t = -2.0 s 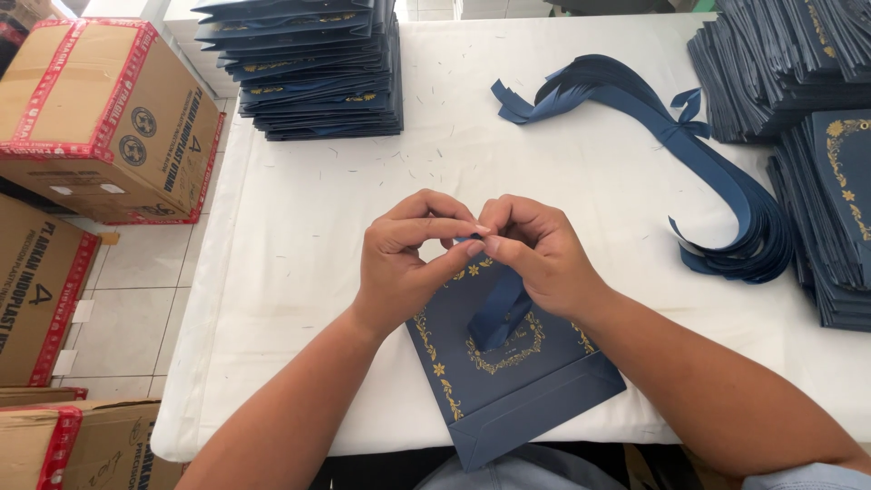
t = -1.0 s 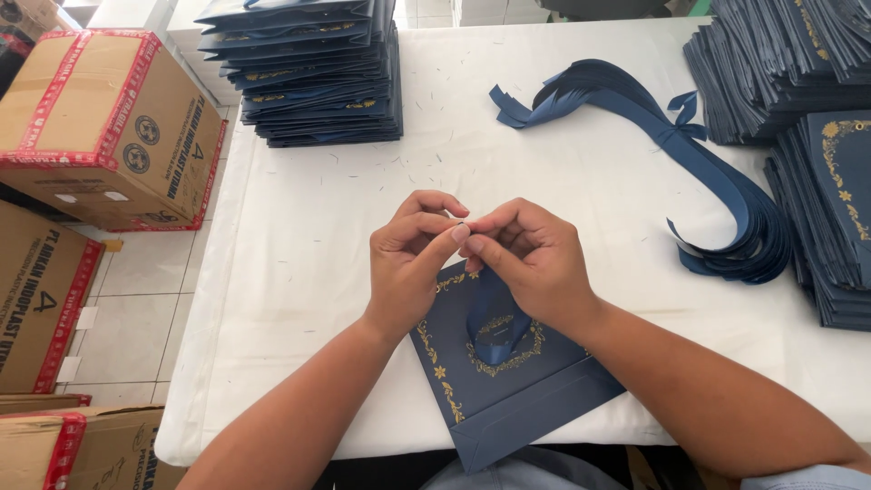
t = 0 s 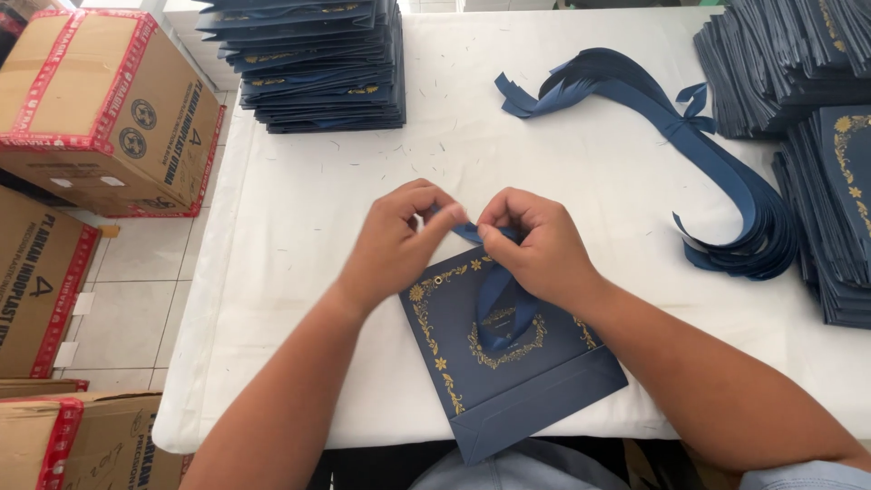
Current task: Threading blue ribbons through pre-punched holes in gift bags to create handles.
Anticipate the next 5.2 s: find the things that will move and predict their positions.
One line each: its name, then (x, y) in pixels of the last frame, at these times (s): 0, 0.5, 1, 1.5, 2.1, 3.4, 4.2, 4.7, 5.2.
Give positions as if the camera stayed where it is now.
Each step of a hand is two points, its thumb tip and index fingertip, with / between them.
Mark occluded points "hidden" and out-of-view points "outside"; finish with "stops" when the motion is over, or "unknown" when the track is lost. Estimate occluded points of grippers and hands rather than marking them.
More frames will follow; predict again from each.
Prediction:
navy gift bag with gold floral print: (509, 346) (506, 348) (507, 347) (509, 347) (511, 345) (544, 300) (543, 289) (543, 289) (538, 280)
blue satin ribbon: (501, 299) (486, 295) (495, 304) (495, 304) (504, 318) (518, 262) (514, 256) (513, 251) (512, 249)
left hand: (465, 203)/(462, 216) (436, 291)/(435, 280) (439, 285)/(447, 270) (438, 270)/(445, 276) (421, 275)/(441, 273) (471, 285)/(490, 268) (473, 278)/(492, 261) (473, 279)/(491, 261) (476, 265)/(487, 251)
right hand: (481, 229)/(483, 232) (451, 279)/(465, 285) (460, 267)/(466, 274) (459, 267)/(460, 271) (464, 263)/(471, 267) (498, 264)/(508, 266) (496, 262)/(508, 263) (495, 256)/(508, 260) (491, 255)/(503, 256)

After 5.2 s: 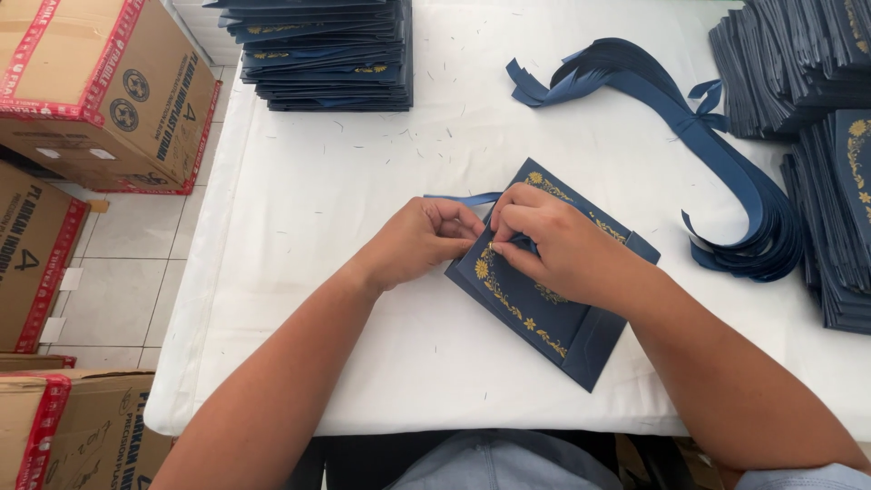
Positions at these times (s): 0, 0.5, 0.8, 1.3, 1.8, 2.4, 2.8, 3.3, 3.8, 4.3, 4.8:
navy gift bag with gold floral print: (551, 275) (545, 271) (552, 274) (537, 326) (537, 326) (509, 357) (505, 359) (506, 350) stops
blue satin ribbon: (523, 242) (510, 235) (507, 247) (483, 271) (480, 269) (483, 260) (478, 255) (472, 238) (474, 234) (479, 237) (472, 208)
left hand: (482, 257)/(494, 243) (483, 240)/(482, 229) (476, 231)/(473, 218) (401, 167)/(390, 135) (454, 239)/(429, 257) (434, 207)/(418, 217) (448, 234)/(420, 248) (429, 215)/(418, 224) (436, 191)/(424, 195) (450, 149)/(450, 153) (467, 166)/(469, 167)
right hand: (499, 247)/(511, 248) (485, 238)/(488, 223) (473, 270)/(477, 209) (545, 173)/(506, 151) (482, 240)/(492, 222) (502, 169)/(511, 172) (492, 230)/(519, 239) (503, 194)/(510, 201) (491, 185)/(489, 178) (489, 149)/(503, 162) (484, 155)/(486, 164)

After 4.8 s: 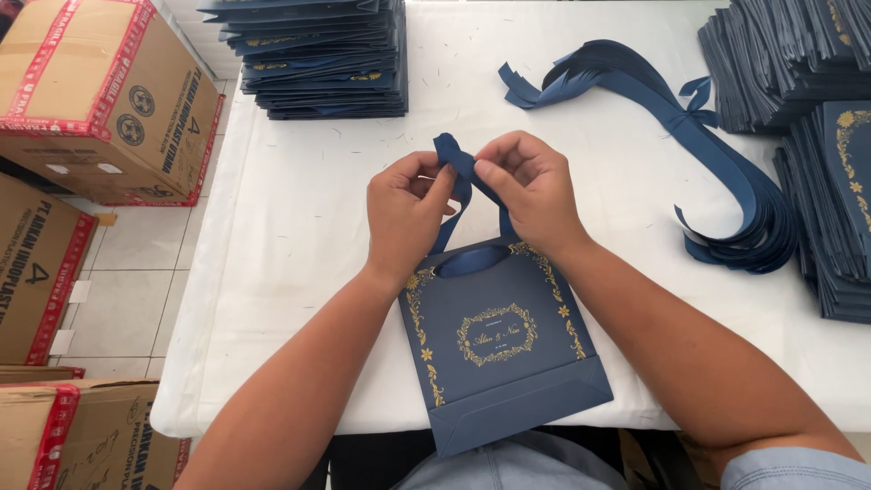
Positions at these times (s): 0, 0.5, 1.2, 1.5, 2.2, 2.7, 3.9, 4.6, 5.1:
blue satin ribbon: (463, 204) (460, 205) (464, 206) (462, 203) (456, 206) (475, 205) (474, 220) (475, 213) (473, 213)
left hand: (458, 165)/(461, 166) (442, 166)/(456, 167) (455, 170)/(463, 169) (461, 171)/(456, 169) (458, 173)/(443, 181) (452, 175)/(459, 167) (469, 190)/(474, 177) (464, 182)/(470, 159) (465, 177)/(466, 164)
right hand: (475, 154)/(478, 163) (471, 171)/(478, 169) (465, 178)/(484, 161) (465, 172)/(458, 172) (459, 194)/(459, 190) (470, 177)/(466, 184) (463, 198)/(461, 201) (459, 196)/(471, 192) (462, 197)/(471, 194)

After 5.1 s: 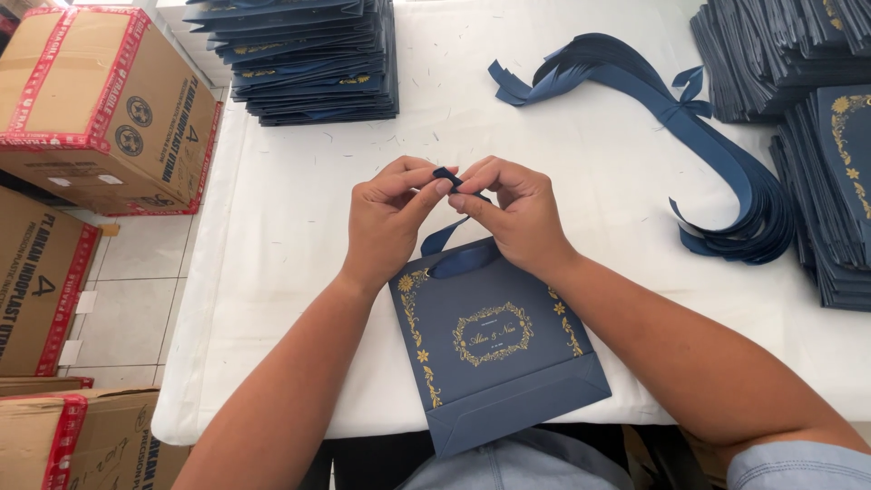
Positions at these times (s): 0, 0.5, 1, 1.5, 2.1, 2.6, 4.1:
navy gift bag with gold floral print: (495, 342) (495, 342) (495, 342) (495, 342) (495, 342) (495, 342) (500, 272)
blue satin ribbon: (459, 215) (461, 210) (457, 203) (447, 205) (443, 204) (445, 204) (459, 194)
left hand: (452, 179)/(453, 166) (427, 164)/(439, 166) (418, 158)/(428, 159) (415, 157)/(424, 154) (410, 151)/(420, 146) (414, 155)/(423, 154) (441, 188)/(419, 159)
right hand: (451, 198)/(460, 195) (457, 193)/(467, 173) (438, 207)/(461, 188) (441, 201)/(450, 199) (439, 207)/(449, 207) (446, 206)/(451, 199) (457, 184)/(464, 204)

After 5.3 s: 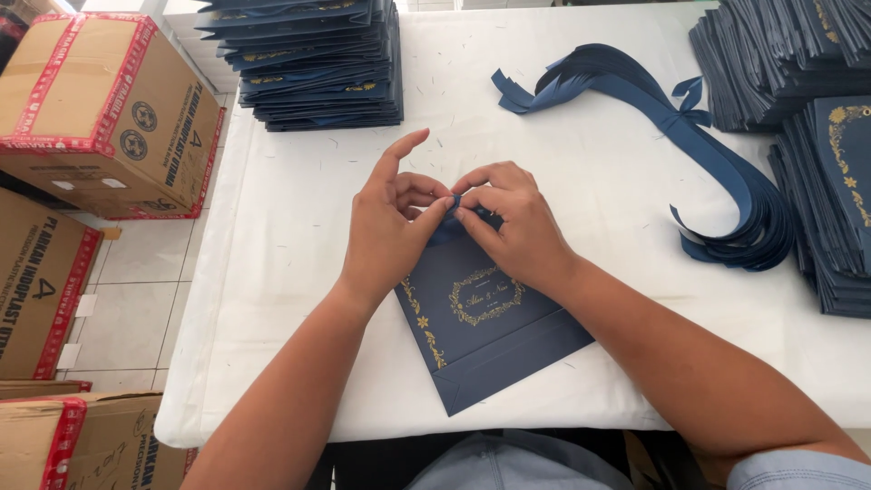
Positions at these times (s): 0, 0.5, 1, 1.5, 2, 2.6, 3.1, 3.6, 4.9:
navy gift bag with gold floral print: (490, 301) (492, 304) (498, 309) (497, 314) (497, 312) (506, 306) (505, 307) (501, 318) (499, 320)
blue satin ribbon: (453, 214) (463, 219) (464, 215) (472, 217) (456, 216) (477, 206) (475, 208) (465, 222) (459, 221)
left hand: (448, 205)/(424, 131) (453, 217)/(442, 145) (444, 207)/(430, 118) (448, 205)/(420, 126) (437, 206)/(397, 159) (469, 205)/(468, 188) (472, 200)/(470, 186) (455, 207)/(463, 199) (456, 200)/(459, 193)
right hand: (458, 208)/(461, 215) (457, 224)/(463, 214) (456, 215)/(471, 217) (450, 208)/(468, 218) (457, 208)/(470, 217) (473, 194)/(486, 180) (475, 192)/(484, 193) (465, 208)/(478, 208) (458, 210)/(469, 207)

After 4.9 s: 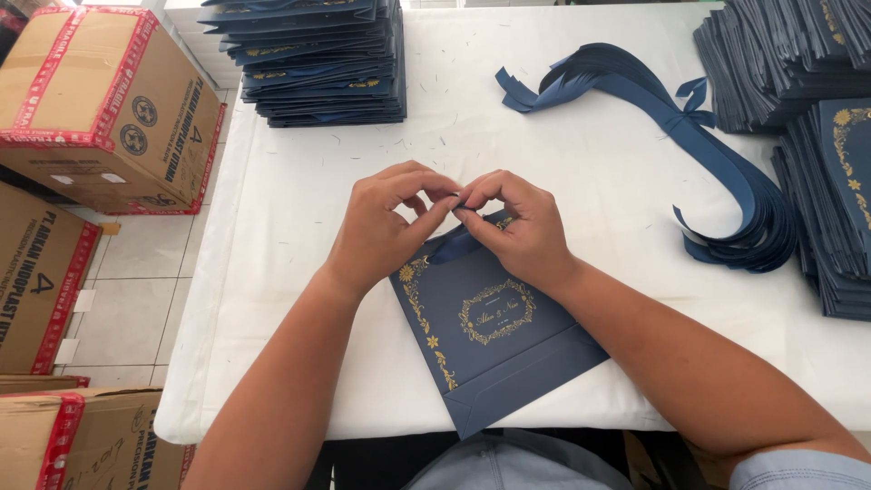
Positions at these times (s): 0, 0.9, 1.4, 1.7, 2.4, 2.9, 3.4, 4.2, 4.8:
blue satin ribbon: (460, 220) (461, 211) (458, 210) (450, 207) (459, 205) (474, 202) stops
left hand: (457, 199)/(461, 193) (450, 181)/(452, 180) (443, 180)/(449, 187) (427, 174)/(435, 178) (451, 184)/(455, 161) (466, 199)/(471, 210) (455, 192)/(466, 202) (459, 194)/(467, 201) (465, 195)/(471, 201)
right hand: (459, 209)/(470, 207) (462, 195)/(455, 207) (458, 203)/(461, 208) (455, 202)/(457, 199) (470, 187)/(466, 192) (481, 182)/(471, 191) (476, 188)/(470, 186) (487, 183)/(483, 191) (495, 180)/(491, 186)

